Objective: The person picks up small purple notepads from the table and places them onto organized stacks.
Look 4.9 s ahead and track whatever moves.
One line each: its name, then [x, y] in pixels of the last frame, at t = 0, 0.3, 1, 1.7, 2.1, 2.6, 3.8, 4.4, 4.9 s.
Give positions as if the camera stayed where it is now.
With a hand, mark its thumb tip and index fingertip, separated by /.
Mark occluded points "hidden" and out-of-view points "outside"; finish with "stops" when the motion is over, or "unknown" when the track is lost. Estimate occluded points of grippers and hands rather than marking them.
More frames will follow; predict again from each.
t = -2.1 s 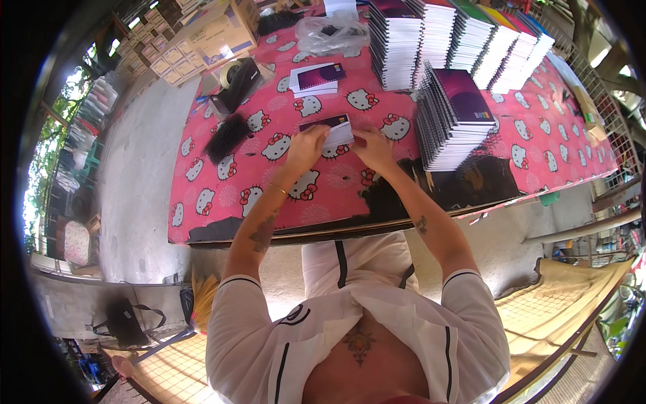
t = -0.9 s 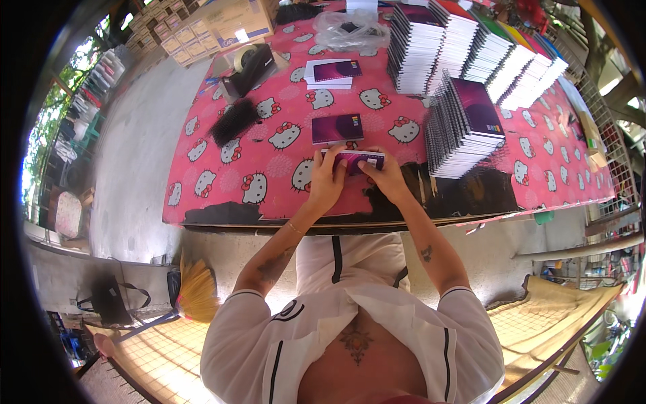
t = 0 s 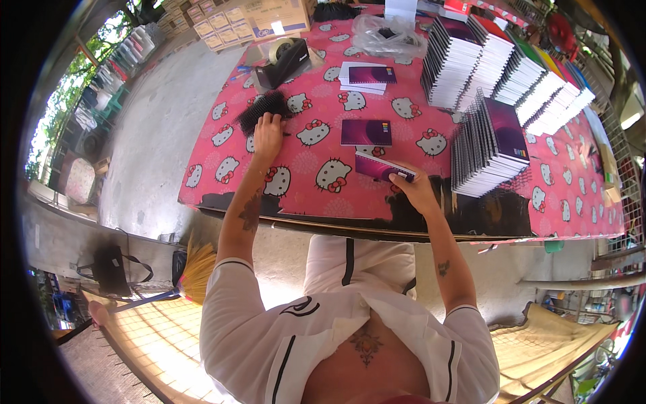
small purple notepad: [383, 169] [383, 170] [383, 169] [382, 169] [389, 172] [393, 184] [392, 189] [381, 182] [394, 192]
black spiral binding coil: hidden [309, 132] [337, 153] [352, 152] [366, 146] [374, 155] hidden [376, 170] [388, 179]
left hand: [282, 120]/[279, 117] [315, 134]/[313, 129] [344, 154]/[344, 150] [354, 157]/[355, 149] [374, 191]/[363, 150] [387, 207]/[377, 163] [402, 202]/[389, 158] [404, 222]/[399, 177] [399, 191]/[400, 168]
right hand: [391, 175]/[387, 165] [390, 175]/[386, 163] [390, 173]/[387, 162] [390, 175]/[387, 164] [394, 176]/[391, 166] [394, 187]/[391, 176] [389, 195]/[387, 179] stops

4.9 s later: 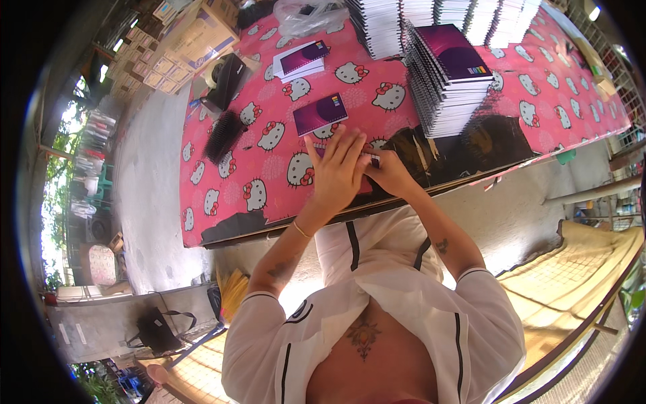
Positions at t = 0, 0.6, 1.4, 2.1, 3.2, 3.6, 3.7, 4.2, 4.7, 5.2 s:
small purple notepad: [367, 162] [372, 165] [420, 111] [453, 50] stops
small purple notepad: [320, 114] [320, 114] [320, 114] [320, 114] [332, 150] [337, 146] [341, 147] [341, 143] [348, 147] [349, 144]
black spiral binding coil: [355, 152] [374, 158] [442, 92] [431, 53] stops
left hand: [369, 160]/[361, 136] [366, 164]/[366, 155] [419, 87]/[418, 60] [334, 78]/[329, 73] [320, 156]/[312, 140] [318, 154]/[311, 136] [320, 154]/[316, 138] [233, 145]/[230, 137] [291, 146]/[289, 135] [303, 156]/[300, 145]
right hand: [361, 169]/[357, 153] [384, 158]/[381, 155] [431, 130]/[445, 78] [493, 121]/[496, 93] [336, 150]/[339, 121] [339, 148]/[340, 129] [341, 150]/[336, 140] [347, 146]/[340, 135] [350, 149]/[343, 138] [351, 148]/[345, 139]

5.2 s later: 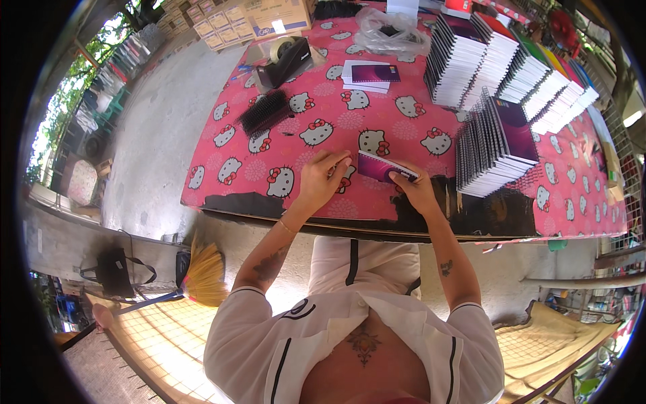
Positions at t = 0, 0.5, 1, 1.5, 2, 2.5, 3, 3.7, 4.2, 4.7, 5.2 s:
small purple notepad: [386, 170] [386, 177] [389, 184] [392, 184] [396, 189] [397, 191] [398, 190] [401, 188] [397, 179] [391, 179] [399, 186]
black spiral binding coil: [342, 159] [356, 161] [370, 162] [373, 161] [381, 171] [381, 174] [381, 172] [393, 168] [391, 162] [387, 168] [401, 181]
left hand: [345, 164]/[346, 153] [356, 169]/[358, 158] [368, 165]/[364, 136] [382, 181]/[369, 139] [377, 175]/[378, 167] [380, 180]/[379, 170] [378, 180]/[384, 153] [402, 220]/[389, 170] [403, 221]/[396, 173] [403, 221]/[399, 182] [414, 204]/[403, 158]
right hand: [390, 174]/[387, 163] [392, 182]/[389, 171] [391, 184]/[389, 172] [394, 188]/[392, 173] [398, 191]/[395, 177] [398, 195]/[395, 179] [398, 195]/[395, 181] [400, 194]/[399, 182] [400, 188]/[398, 178] [398, 187]/[397, 177] [394, 190]/[392, 180]

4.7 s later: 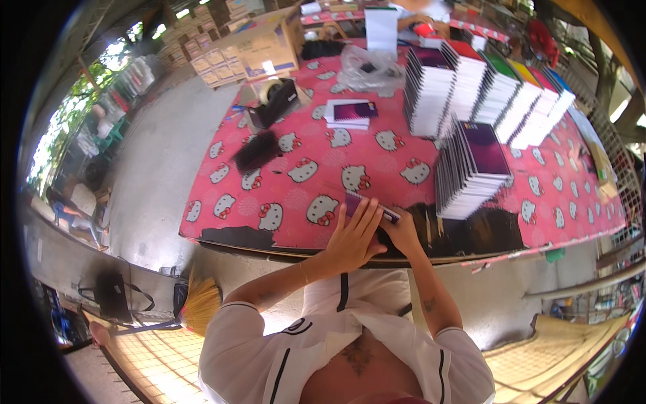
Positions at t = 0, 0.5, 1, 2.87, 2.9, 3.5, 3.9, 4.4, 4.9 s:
small purple notepad: [371, 210] [379, 217] [379, 216] [478, 145] stops
stack of unbound purple notepads: [349, 118] [349, 118] [349, 118] [349, 118] [349, 118] [347, 112] [350, 163] [347, 185] [347, 185]
small purple notepad: [355, 110] [355, 110] [355, 110] [355, 110] [355, 110] [349, 106] [354, 158] [351, 164] [355, 166]
black spiral binding coil: [365, 200] [379, 211] [385, 213] [462, 145] stops
left hand: [384, 248]/[378, 212] [393, 232]/[380, 189] [386, 220]/[386, 201] [353, 120]/[346, 102] [345, 121]/[336, 104] [339, 106]/[333, 104] [342, 162]/[335, 158] [353, 181]/[356, 174] [351, 164]/[352, 160]
right hand: [378, 217]/[377, 208] [374, 220]/[373, 212] [369, 223]/[373, 213] [379, 193]/[391, 157] [366, 186]/[377, 152] [360, 109]/[366, 105] [368, 165]/[377, 154] [391, 173]/[392, 165] [378, 182]/[380, 160]

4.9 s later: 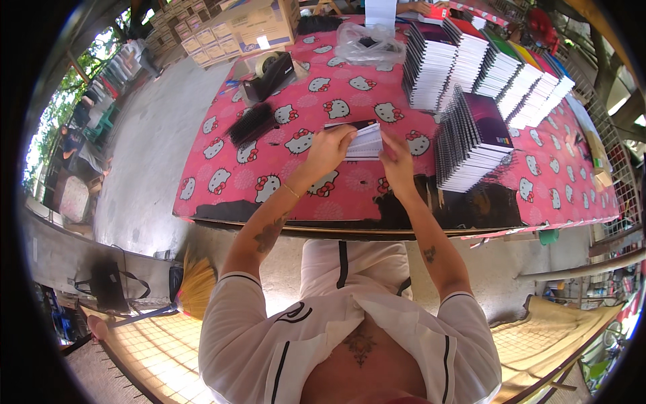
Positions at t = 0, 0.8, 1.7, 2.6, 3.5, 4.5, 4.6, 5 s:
small purple notepad: [358, 135] [357, 133] [359, 134] [357, 184] [353, 187] [339, 168] [348, 171] [359, 183]
black spiral binding coil: hidden hidden hidden hidden hidden hidden [267, 128] [313, 171]
left hand: [354, 134]/[354, 130] [352, 135]/[353, 132] [360, 138]/[360, 127] [345, 188]/[348, 167] [361, 202]/[370, 173] [261, 132]/[260, 126] [271, 137]/[270, 125] [321, 180]/[322, 162]
right hand: [381, 153]/[382, 131] [385, 148]/[379, 129] [385, 150]/[385, 135] [362, 191]/[372, 162] [362, 194]/[362, 180] [345, 168]/[342, 159] [356, 172]/[355, 162] [369, 188]/[366, 177]

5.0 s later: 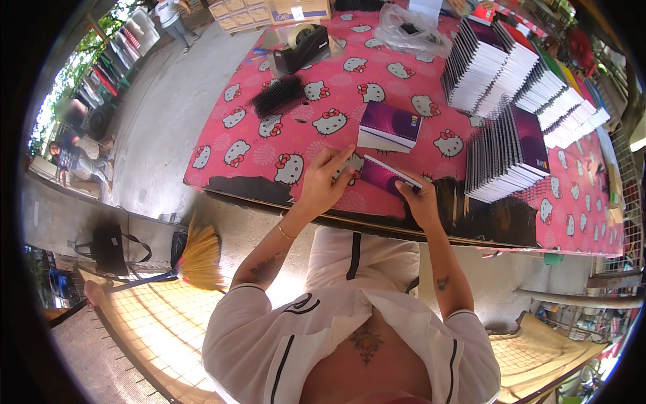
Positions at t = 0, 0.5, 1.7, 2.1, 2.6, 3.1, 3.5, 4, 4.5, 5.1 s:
small purple notepad: [389, 177] [389, 179] [393, 184] [394, 186] [400, 189] [404, 186] [407, 191] [413, 189] [408, 193] [415, 195]
black spiral binding coil: [342, 157] [356, 158] [375, 161] [380, 163] [390, 168] [392, 165] [403, 183] [414, 186] [415, 190] [417, 190]
left hand: [349, 167]/[353, 149] [352, 162]/[352, 157] [379, 179]/[372, 146] [373, 179]/[378, 145] [394, 205]/[385, 161] [404, 211]/[396, 165] [411, 194]/[399, 145] [420, 206]/[416, 161] [412, 199]/[417, 175] [413, 192]/[415, 184]
right hand: [397, 183]/[396, 171] [395, 185]/[394, 172] [396, 189]/[396, 177] [401, 191]/[402, 179] [403, 190]/[403, 178] [407, 191]/[407, 182] [395, 195]/[392, 187] [406, 191]/[403, 183] [399, 195]/[400, 185] [418, 202]/[421, 188]

